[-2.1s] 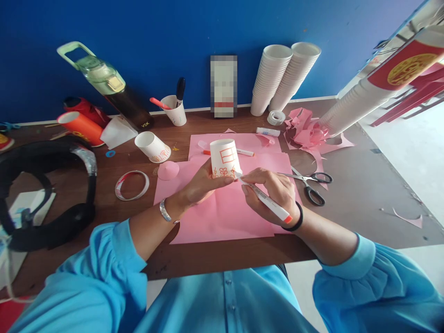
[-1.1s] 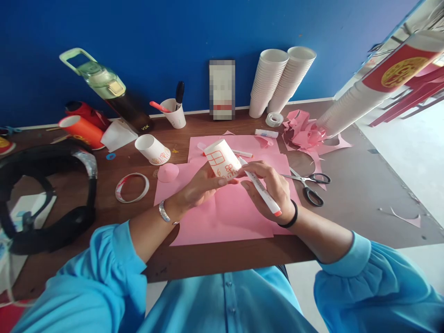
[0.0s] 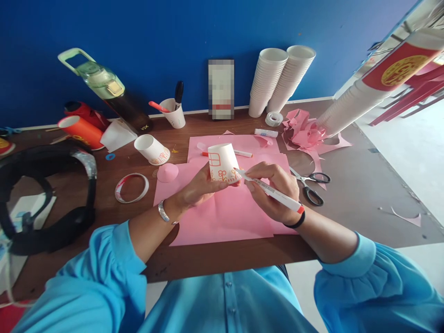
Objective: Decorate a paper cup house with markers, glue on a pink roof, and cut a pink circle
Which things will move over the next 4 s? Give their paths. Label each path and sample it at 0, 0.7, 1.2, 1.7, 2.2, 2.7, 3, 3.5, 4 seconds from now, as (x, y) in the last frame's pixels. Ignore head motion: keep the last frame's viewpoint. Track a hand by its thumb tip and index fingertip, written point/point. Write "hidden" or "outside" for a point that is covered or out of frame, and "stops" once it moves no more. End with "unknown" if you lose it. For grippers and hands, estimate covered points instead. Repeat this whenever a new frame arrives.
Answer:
white marker with red tip: (271, 191) (271, 191) (279, 187) (281, 189) (270, 196) (268, 195) (268, 196) (279, 189) (258, 166)
left hand: (231, 183)/(238, 173) (228, 185)/(236, 172) (225, 180)/(232, 167) (214, 174)/(230, 169) (230, 183)/(236, 171) (229, 183)/(235, 169) (228, 183)/(233, 169) (225, 179)/(232, 168) (219, 185)/(236, 173)
right hand: (248, 180)/(247, 180) (248, 181)/(246, 181) (255, 176)/(254, 173) (256, 177)/(257, 176) (248, 181)/(247, 182) (246, 181)/(243, 182) (246, 182)/(245, 183) (256, 175)/(253, 175) (230, 197)/(241, 150)

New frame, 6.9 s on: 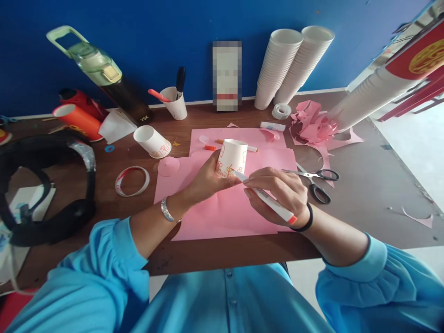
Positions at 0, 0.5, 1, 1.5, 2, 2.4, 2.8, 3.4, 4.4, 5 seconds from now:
white marker with red tip: (266, 198) (262, 197) (261, 196) (263, 193) (269, 193) (275, 157) (263, 154) (297, 168) (268, 192) (269, 190)
left hand: (245, 180)/(236, 155) (244, 180)/(234, 155) (245, 181)/(235, 156) (247, 180)/(237, 158) (246, 179)/(237, 159) (234, 176)/(239, 153) (236, 183)/(243, 155) (228, 175)/(239, 160) (238, 177)/(237, 157) (241, 177)/(239, 162)
right hand: (248, 185)/(246, 188) (246, 184)/(241, 187) (245, 183)/(241, 185) (248, 182)/(242, 185) (253, 181)/(246, 181) (244, 178)/(255, 146) (237, 178)/(244, 147) (281, 179)/(274, 146) (251, 183)/(245, 184) (252, 179)/(247, 181)

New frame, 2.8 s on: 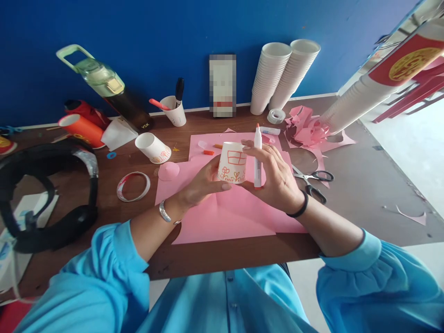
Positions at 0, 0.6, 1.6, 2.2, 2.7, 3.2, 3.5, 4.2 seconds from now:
white paper cup with red house drawings: (232, 163) (226, 161) (227, 162) (227, 162) (225, 161) (229, 161) (231, 164) (223, 155)
white marker with red tip: (258, 157) (287, 170) (264, 194) (264, 191) (277, 181) (257, 155) (258, 156) (285, 175)
left hand: (234, 186)/(240, 159) (225, 178)/(236, 164) (236, 180)/(234, 161) (238, 180)/(236, 166) (233, 179)/(236, 165) (219, 173)/(236, 159) (232, 183)/(238, 159) (223, 171)/(231, 157)
right hand: (235, 181)/(240, 151) (274, 181)/(266, 150) (247, 186)/(241, 186) (248, 181)/(243, 183) (262, 177)/(253, 172) (235, 185)/(244, 146) (237, 180)/(242, 151) (271, 179)/(260, 156)

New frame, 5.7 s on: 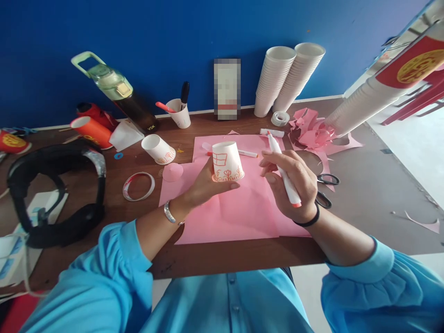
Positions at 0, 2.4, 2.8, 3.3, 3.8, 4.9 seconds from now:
white paper cup with red house drawings: (227, 162) (243, 163) (242, 164) (243, 167) (225, 156) (224, 154)
white marker with red tip: (284, 170) (270, 156) (268, 156) (267, 157) (294, 170) (272, 200)
left hand: (238, 183)/(233, 161) (245, 187)/(236, 155) (245, 187)/(234, 157) (247, 189)/(239, 161) (237, 176)/(229, 153) (224, 172)/(239, 156)
right hand: (266, 175)/(259, 154) (250, 172)/(256, 146) (252, 174)/(257, 147) (251, 178)/(254, 149) (281, 163)/(273, 151) (254, 206)/(244, 191)

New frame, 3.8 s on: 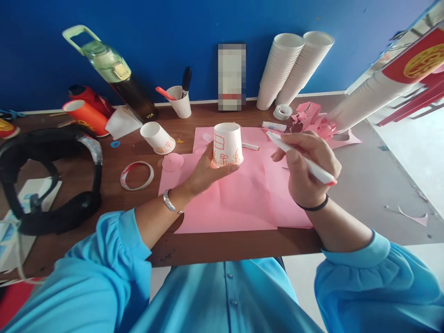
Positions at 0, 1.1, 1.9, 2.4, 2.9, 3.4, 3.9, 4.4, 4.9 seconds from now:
white paper cup with red house drawings: (228, 145) (227, 144) (236, 153) (235, 155) (232, 153) (199, 143) (179, 122) (202, 157) (203, 163)
white marker with red tip: (300, 158) (278, 187) (267, 150) (264, 150) (263, 149) (260, 152) (256, 156) (256, 154) (260, 145)
left hand: (239, 166)/(231, 143) (227, 161)/(241, 146) (246, 178)/(233, 147) (245, 178)/(232, 137) (238, 159)/(232, 143) (202, 146)/(193, 128) (180, 125)/(171, 111) (201, 161)/(190, 143) (189, 181)/(177, 149)
right hand: (287, 152)/(280, 139) (259, 194)/(249, 178) (247, 160)/(251, 144) (250, 158)/(250, 146) (255, 155)/(250, 144) (253, 157)/(247, 146) (250, 160)/(243, 148) (249, 161)/(242, 149) (255, 161)/(247, 136)

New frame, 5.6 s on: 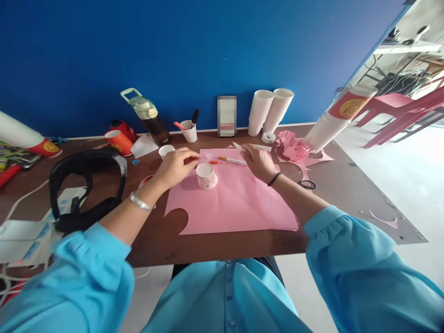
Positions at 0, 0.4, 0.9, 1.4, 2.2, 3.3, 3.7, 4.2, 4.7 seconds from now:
white paper cup with red house drawings: (206, 176) (206, 176) (206, 176) (206, 176) (206, 176) (222, 182) stops
white marker with red tip: (244, 151) (236, 163) (235, 160) (236, 157) (237, 160) (255, 172) (260, 175) (260, 175) hidden
red marker cap: (214, 163) (214, 159) (217, 152) (220, 152) (225, 154) (243, 171) (243, 171) (243, 171) hidden
white glue stick: (263, 148) (263, 148) (263, 148) (263, 148) (263, 148) (263, 148) (260, 147) (257, 145) (234, 178)
left hand: (199, 161)/(201, 161) (214, 162)/(214, 162) (212, 153)/(214, 153) (215, 153)/(216, 153) (222, 155)/(222, 154) (225, 191)/(221, 175) (221, 199)/(220, 171) (212, 178)/(210, 167) (242, 181)/(232, 179)
right hand: (243, 153)/(238, 150) (235, 163)/(230, 163) (236, 158)/(231, 158) (239, 156)/(233, 155) (238, 159)/(231, 156) (259, 170)/(257, 169) (264, 148)/(260, 148) (252, 149)/(257, 145) (232, 184)/(237, 181)

